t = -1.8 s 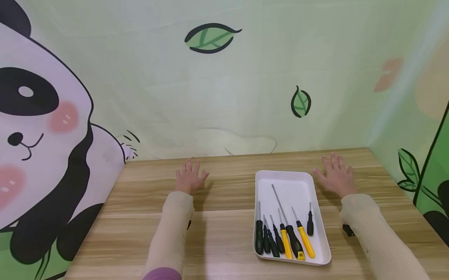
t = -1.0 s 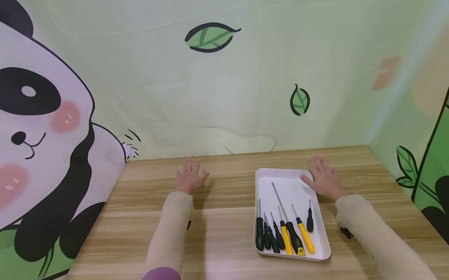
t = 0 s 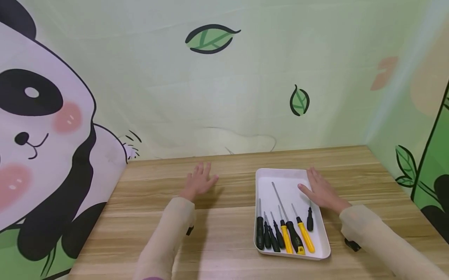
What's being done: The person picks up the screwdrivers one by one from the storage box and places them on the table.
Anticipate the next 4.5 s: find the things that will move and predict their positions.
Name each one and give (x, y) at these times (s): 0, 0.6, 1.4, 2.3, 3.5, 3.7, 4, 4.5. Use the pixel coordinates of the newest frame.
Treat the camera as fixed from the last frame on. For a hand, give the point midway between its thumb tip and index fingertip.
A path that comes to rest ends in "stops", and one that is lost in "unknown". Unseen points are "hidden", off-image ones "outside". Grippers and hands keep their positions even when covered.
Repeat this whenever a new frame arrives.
right hand: (295, 175) (295, 178) (295, 183) stops

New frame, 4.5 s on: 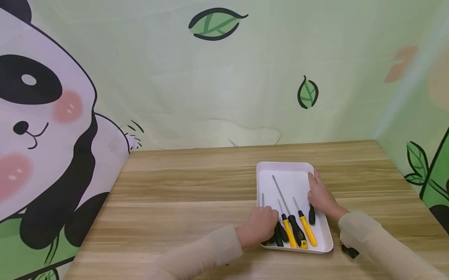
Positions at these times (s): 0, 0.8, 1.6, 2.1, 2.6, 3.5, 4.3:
large black-handled screwdriver: (264, 220) (265, 220) (266, 220) (267, 217) (269, 211) (257, 196) (240, 191)
left hand: (265, 214) (268, 210) (266, 207) (266, 207) (269, 198) (255, 182) (239, 177)

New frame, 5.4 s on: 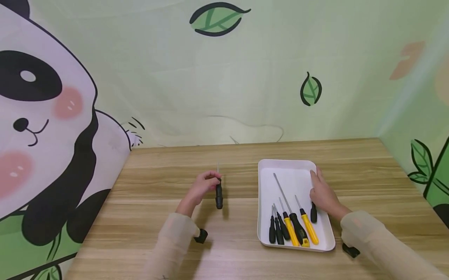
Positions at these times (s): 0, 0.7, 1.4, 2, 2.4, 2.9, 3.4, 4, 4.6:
large black-handled screwdriver: (219, 189) (203, 193) (189, 196) (179, 198) (173, 199) (167, 201) stops
left hand: (218, 176) (203, 180) (191, 183) (182, 186) (177, 187) (172, 189) stops

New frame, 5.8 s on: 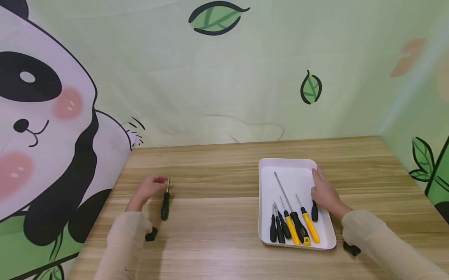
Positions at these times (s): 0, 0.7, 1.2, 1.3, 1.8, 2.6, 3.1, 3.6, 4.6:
left hand: (170, 178) (180, 176) (193, 177) (195, 177) (208, 179) (225, 185) (237, 191) (249, 195) (269, 206)

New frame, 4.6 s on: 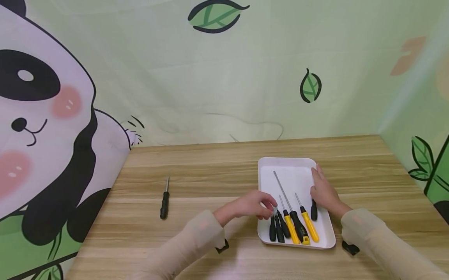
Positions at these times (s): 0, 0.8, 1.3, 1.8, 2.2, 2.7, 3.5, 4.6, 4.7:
small black-handled screwdriver: (272, 223) (272, 223) (272, 223) (272, 223) (272, 223) (271, 222) (273, 213) (264, 202) (262, 201)
left hand: (268, 206) (270, 209) (268, 209) (267, 210) (267, 211) (267, 211) (269, 201) (260, 191) (258, 190)

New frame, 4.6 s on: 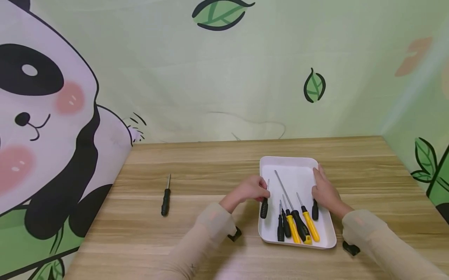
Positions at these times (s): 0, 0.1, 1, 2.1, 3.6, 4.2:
small black-handled screwdriver: (265, 201) (264, 200) (242, 190) (215, 187) (191, 189) (186, 193)
left hand: (262, 190) (260, 189) (241, 179) (216, 176) (194, 179) (190, 184)

